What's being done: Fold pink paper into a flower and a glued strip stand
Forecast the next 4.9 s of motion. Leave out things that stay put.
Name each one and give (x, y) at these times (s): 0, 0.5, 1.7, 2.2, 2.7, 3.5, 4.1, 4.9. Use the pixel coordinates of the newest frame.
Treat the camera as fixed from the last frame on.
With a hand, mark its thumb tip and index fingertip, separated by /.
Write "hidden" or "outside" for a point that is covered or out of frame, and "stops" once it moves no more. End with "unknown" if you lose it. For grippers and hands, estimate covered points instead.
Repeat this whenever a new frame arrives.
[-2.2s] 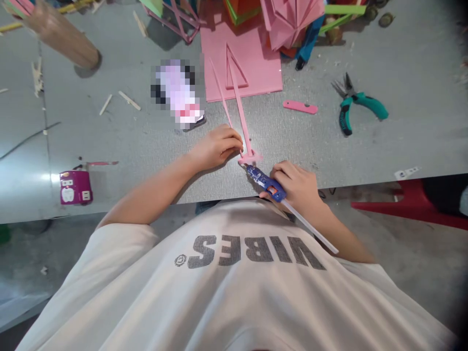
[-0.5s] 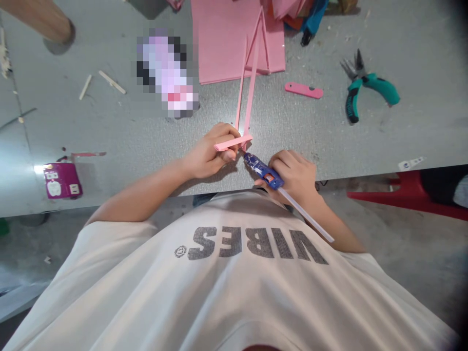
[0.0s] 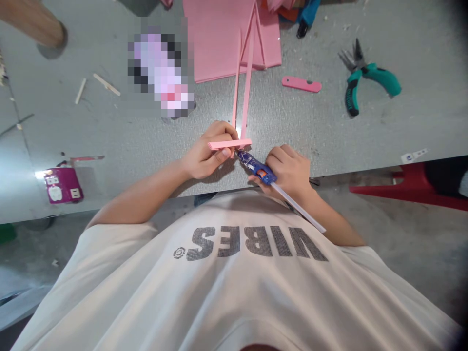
blue hot glue gun: (257, 169) (258, 168) (353, 113) (339, 113) (313, 113) stops
pink paper triangle with long strip: (232, 144) (231, 145) (225, 148) (219, 146) (215, 140) (213, 136) (206, 134) (213, 136)
long pink paper strip: (247, 88) (246, 89) (238, 94) (217, 96) (234, 80) (236, 85) (224, 88) (227, 75)
left hand: (231, 154)/(233, 159) (230, 155)/(233, 159) (221, 151)/(227, 159) (214, 153)/(224, 158) (184, 142)/(205, 153) (171, 131)/(206, 147) (173, 123)/(204, 140) (223, 173)/(216, 144)
right hand: (245, 176)/(266, 172) (247, 173)/(266, 174) (350, 123)/(366, 97) (284, 112)/(270, 96) (235, 141)/(228, 136) (233, 147)/(228, 141) (232, 162)/(217, 151) (229, 158)/(225, 157)

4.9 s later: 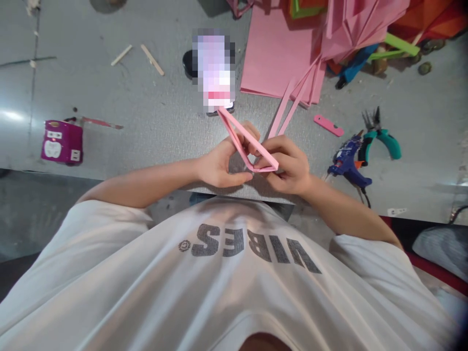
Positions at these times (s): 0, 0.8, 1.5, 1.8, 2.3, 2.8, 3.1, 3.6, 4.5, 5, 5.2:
pink paper triangle with long strip: (250, 146) (258, 151) (251, 159) (255, 166) (254, 179) (253, 181) (254, 180) (254, 176) (254, 178) (244, 149) (235, 130)
long pink paper strip: (295, 104) (294, 131) stops
left hand: (254, 184)/(250, 154) (264, 153)/(253, 146) (255, 153)/(247, 157) (258, 163)/(253, 163) (255, 185)/(257, 175) (251, 183)/(251, 177) (252, 183)/(254, 178) (252, 179)/(256, 172) (253, 180)/(253, 175) (246, 148)/(240, 154) (240, 126)/(235, 139)
right hand: (257, 170)/(250, 167) (260, 163)/(259, 161) (277, 168)/(273, 153) (269, 163)/(267, 166) (276, 190)/(265, 192) (262, 192)/(256, 179) (262, 188)/(256, 180) (282, 161)/(278, 142) (248, 162)/(253, 149) (296, 123)/(296, 140) (341, 128)/(347, 153)

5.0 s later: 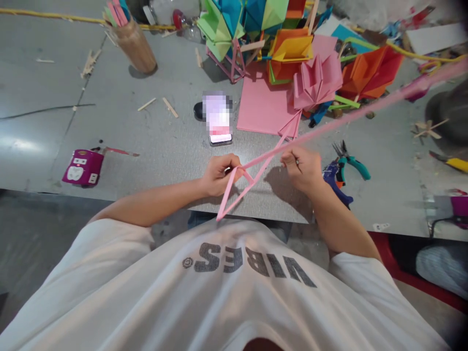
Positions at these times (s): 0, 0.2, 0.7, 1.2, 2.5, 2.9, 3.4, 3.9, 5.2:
pink paper triangle with long strip: (241, 172) (234, 158) (231, 151) (230, 152) (234, 154) (242, 164) (243, 164) (247, 168) (238, 161)
left hand: (243, 171)/(238, 176) (238, 155)/(234, 164) (238, 145)/(233, 157) (238, 146)/(229, 161) (240, 150)/(231, 163) (242, 161)/(236, 169) (247, 165)/(238, 161) (250, 168)/(240, 165) (246, 161)/(236, 161)
right hand: (281, 153)/(283, 165) (311, 157)/(322, 174) (314, 192)/(329, 186) (351, 195)/(356, 186) unknown

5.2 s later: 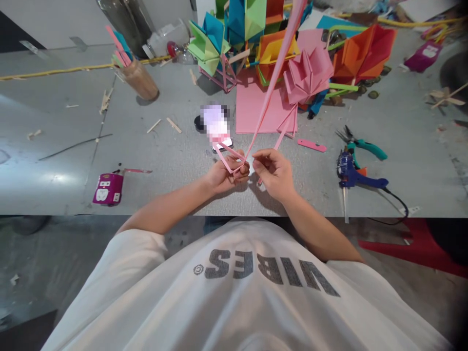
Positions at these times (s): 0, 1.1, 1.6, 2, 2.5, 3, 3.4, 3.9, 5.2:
pink paper triangle with long strip: (240, 163) (247, 164) (248, 167) (244, 164) (235, 158) (238, 161) (252, 175) (250, 188) (250, 189)
long pink paper strip: (279, 141) (279, 141) (279, 141) (279, 141) (275, 145) (288, 164) (352, 128) (278, 119) (259, 135)
left hand: (247, 162)/(238, 163) (254, 161)/(245, 164) (259, 173)/(245, 168) (255, 161)/(240, 162) (242, 150)/(238, 152) (246, 152)/(237, 156) (261, 175)/(252, 173) (264, 185)/(255, 184) (262, 188)/(250, 187)
right hand: (252, 162)/(254, 161) (246, 159)/(250, 169) (246, 162)/(250, 172) (250, 158)/(253, 166) (271, 180)/(270, 179) (292, 196)/(291, 190) (286, 176)/(288, 176) (257, 178)/(257, 176) (263, 190)/(252, 184)

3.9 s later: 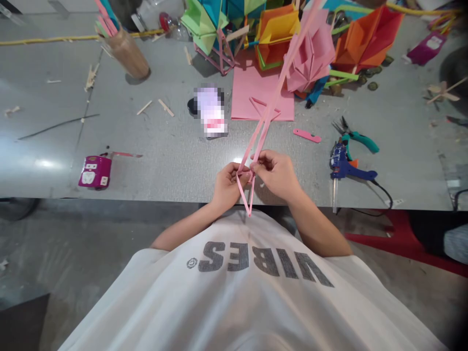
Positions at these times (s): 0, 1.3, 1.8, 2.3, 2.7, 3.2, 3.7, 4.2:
pink paper triangle with long strip: (243, 175) (242, 176) (258, 185) (267, 186) (266, 186) (269, 187) (284, 190) (291, 194)
long pink paper strip: (274, 102) (253, 119) (257, 146) (261, 137) (260, 140) (256, 148) (264, 157) (264, 155)
left hand: (256, 172)/(248, 172) (254, 175)/(243, 175) (250, 171)/(255, 169) (264, 183)/(270, 169) (263, 184)/(272, 153) (243, 153)/(251, 155) (243, 141)/(242, 148) (244, 144)/(242, 151)
right hand: (250, 165)/(250, 164) (255, 178)/(245, 172) (268, 185)/(260, 182) (273, 182)/(266, 182) (276, 183)/(267, 181) (278, 182)/(271, 183) (292, 186)/(283, 186) (290, 187)/(284, 187)

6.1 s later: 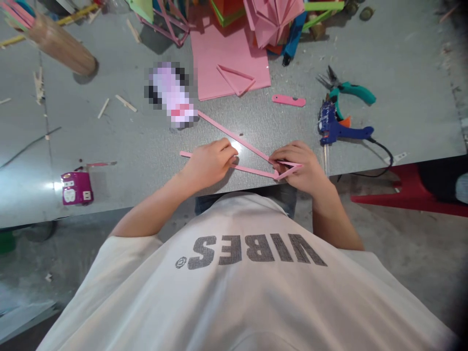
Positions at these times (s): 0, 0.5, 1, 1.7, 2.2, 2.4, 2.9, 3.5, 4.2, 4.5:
blue hot glue gun: (332, 126) (332, 126) (351, 141) (314, 180) (312, 179) (314, 178) (314, 179) (315, 179) (337, 123) (326, 128)
long pink paper strip: (236, 137) (225, 129) stops
left hand: (232, 156)/(235, 157) (251, 148)/(254, 149) (254, 148)/(255, 150) (247, 142)/(250, 148) stops
right hand: (275, 163)/(269, 164) (327, 146)/(338, 122) (340, 158)/(343, 140) (303, 191)/(313, 185) (301, 187)/(318, 183) (302, 185)/(320, 182) (300, 186)/(318, 183) (301, 187)/(321, 181) (326, 133)/(338, 123) (328, 157)/(337, 131)

